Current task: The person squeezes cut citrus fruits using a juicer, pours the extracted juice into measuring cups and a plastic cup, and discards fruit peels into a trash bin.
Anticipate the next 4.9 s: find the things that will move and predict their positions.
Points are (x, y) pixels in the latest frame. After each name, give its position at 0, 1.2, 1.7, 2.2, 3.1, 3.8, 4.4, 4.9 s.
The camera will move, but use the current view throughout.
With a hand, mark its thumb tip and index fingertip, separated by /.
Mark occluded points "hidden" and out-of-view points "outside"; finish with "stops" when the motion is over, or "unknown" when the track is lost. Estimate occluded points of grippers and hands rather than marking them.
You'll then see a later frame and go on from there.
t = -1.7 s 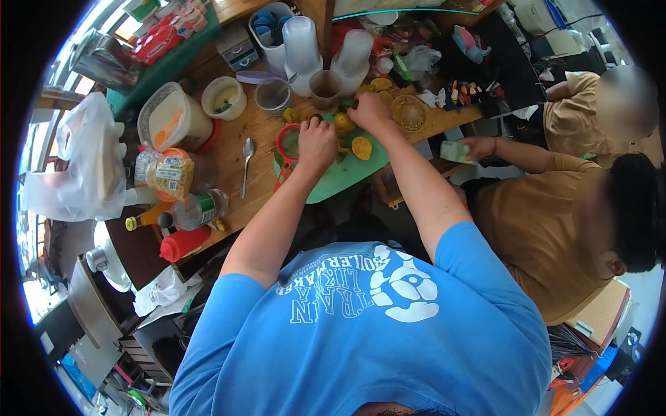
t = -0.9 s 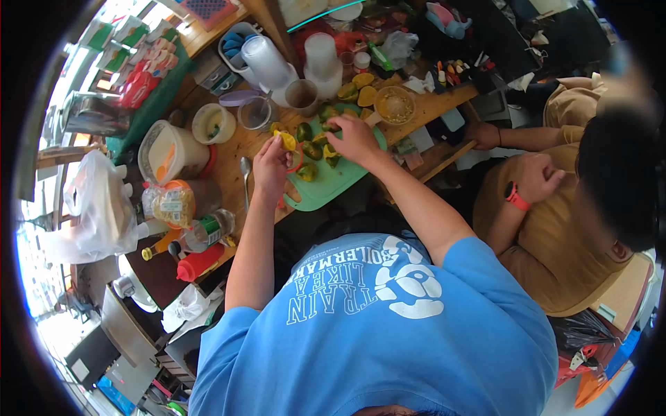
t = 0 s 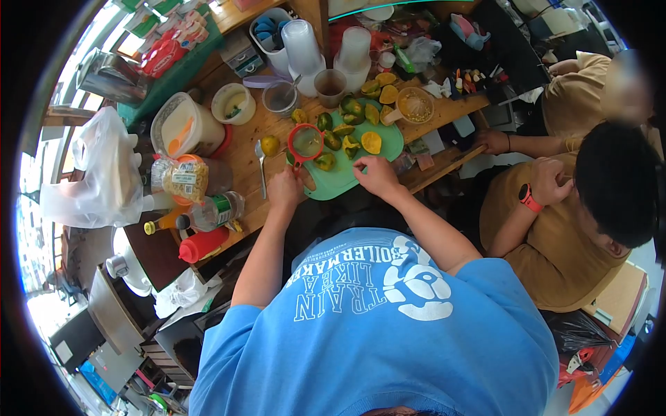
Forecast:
red strainer on small cup: (306, 141) (278, 146) stops
green citrus half: hidden (368, 124) (424, 103) hidden hidden hidden hidden hidden
left hand: (298, 174)/(291, 170) (369, 132)/(360, 114) (425, 109)/(413, 95) (431, 102)/(411, 95) (426, 92)/(409, 90) (415, 100)/(410, 100) (433, 102)/(411, 95) (418, 97)/(413, 98)
right hand: (356, 167)/(356, 165) (382, 122)/(379, 127) (394, 111)/(390, 117) (403, 113)/(397, 126) (401, 114)/(395, 128) (402, 114)/(396, 128) (402, 116)/(395, 129) (397, 123)/(394, 128)

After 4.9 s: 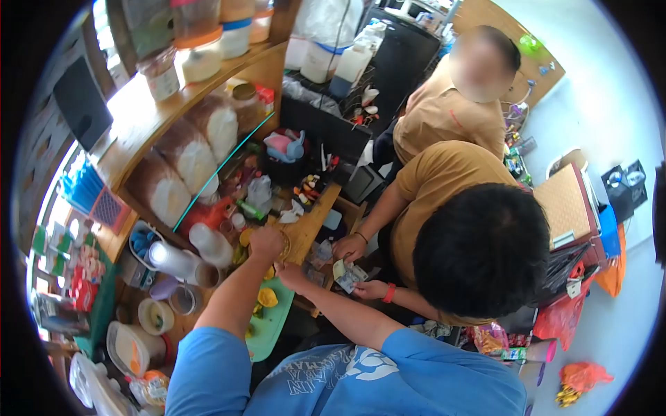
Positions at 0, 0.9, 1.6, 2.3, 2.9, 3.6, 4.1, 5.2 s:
left hand: (278, 237)/(275, 239) (280, 232)/(279, 234) (256, 264)/(255, 278) (236, 330)/(232, 337) (240, 295)/(246, 299) (282, 239)/(269, 246) (279, 233)/(272, 240) (275, 228)/(269, 233)
right hand: (277, 266)/(278, 270) (275, 262)/(278, 270) (278, 261)/(282, 268) (237, 265)/(240, 251) (246, 282)/(243, 266) (282, 268)/(293, 259) (279, 268)/(290, 268) (284, 263)/(294, 262)

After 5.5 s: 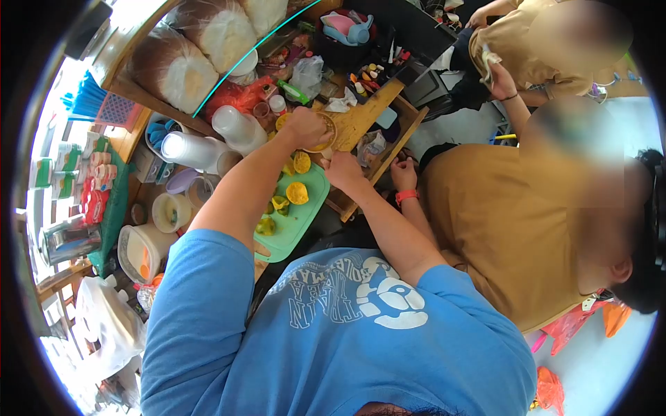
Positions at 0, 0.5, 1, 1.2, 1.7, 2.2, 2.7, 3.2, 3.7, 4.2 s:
green and yellow citrus half: hidden hidden hidden hidden (272, 177) (254, 186) stops
left hand: (329, 133)/(309, 132) (323, 126)/(314, 130) (318, 127)/(314, 130) (318, 119)/(317, 123) (262, 179)/(265, 192) (267, 229)/(254, 230) (262, 204)/(248, 205) (267, 183)/(259, 187) (249, 205)/(239, 212) (253, 225)/(257, 224)
right hand: (324, 160)/(336, 161) (323, 159)/(333, 158) (318, 160)/(330, 161) (319, 161)/(331, 163) (313, 171)/(327, 164) (322, 189)/(331, 179) (330, 167)/(341, 159) (335, 160)/(338, 155) (348, 162)/(350, 159) (470, 150)/(459, 152)

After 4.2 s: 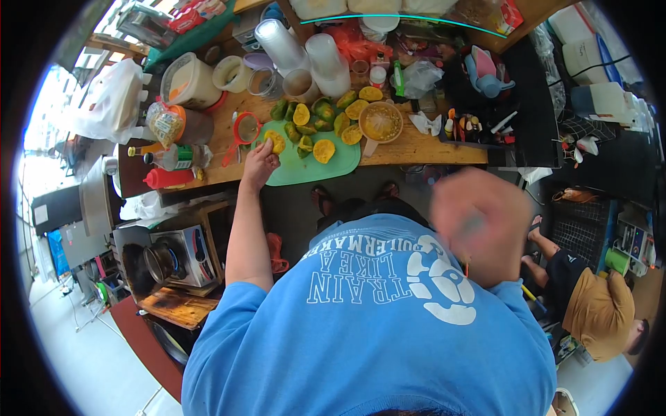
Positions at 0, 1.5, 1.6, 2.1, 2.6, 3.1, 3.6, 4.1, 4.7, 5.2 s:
left hand: (272, 139)/(276, 142) (395, 110)/(378, 115) (393, 105)/(377, 111) (396, 125)/(383, 114) (410, 113)/(380, 104) (332, 126)/(316, 127) (293, 136)/(276, 140) (317, 157)/(296, 144) (338, 161)/(312, 134) (329, 164)/(306, 142)
right hand: (458, 249)/(448, 240) (368, 144)/(365, 154) (370, 145)/(367, 156) (376, 148)/(372, 158) (370, 148)/(374, 155) (390, 164)/(393, 177) (391, 194)/(392, 188) (420, 204)/(420, 204) (425, 204)/(425, 204) (401, 183)/(401, 165)

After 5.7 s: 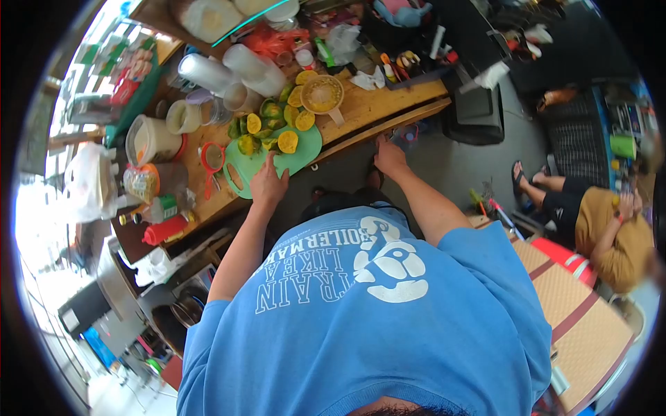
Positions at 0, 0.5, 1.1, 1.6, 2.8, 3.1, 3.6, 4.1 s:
wooden cash drawer: (380, 128) (388, 146) (389, 146) (384, 136) (385, 127) stops
green and yellow citrus half: (249, 146) (249, 146) (249, 146) (249, 146) (242, 156) (243, 150) (293, 104) hidden
left hand: (286, 168)/(272, 149) (282, 181)/(274, 161) (258, 201)/(250, 189) (265, 183)/(259, 177) (240, 153)/(243, 152) (232, 149)/(241, 144) (294, 102)/(285, 96) (331, 92)/(313, 82)
right hand: (378, 153)/(380, 140) (388, 183)/(396, 171) (375, 167)/(383, 167) (357, 142)/(363, 147) (427, 164)/(428, 161) (417, 152)/(417, 146) (359, 136)/(357, 125) (330, 121)/(337, 119)

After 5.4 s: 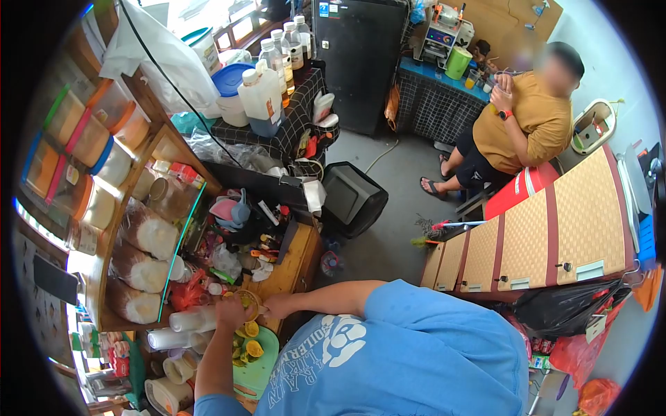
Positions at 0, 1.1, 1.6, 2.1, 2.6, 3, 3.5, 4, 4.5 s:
left hand: (251, 305)/(235, 299) (227, 349)/(238, 354) outside outside outside outside (324, 388)/(319, 392) (339, 293)/(331, 297) (366, 214)/(358, 218)
right hand: (264, 315)/(269, 310) (264, 317)/(271, 310) (294, 319)/(293, 316) (322, 362)/(321, 355) (322, 364)/(322, 357) (366, 336)/(369, 331) (419, 281)/(420, 281) (427, 245)/(429, 246) (451, 211)/(452, 216)

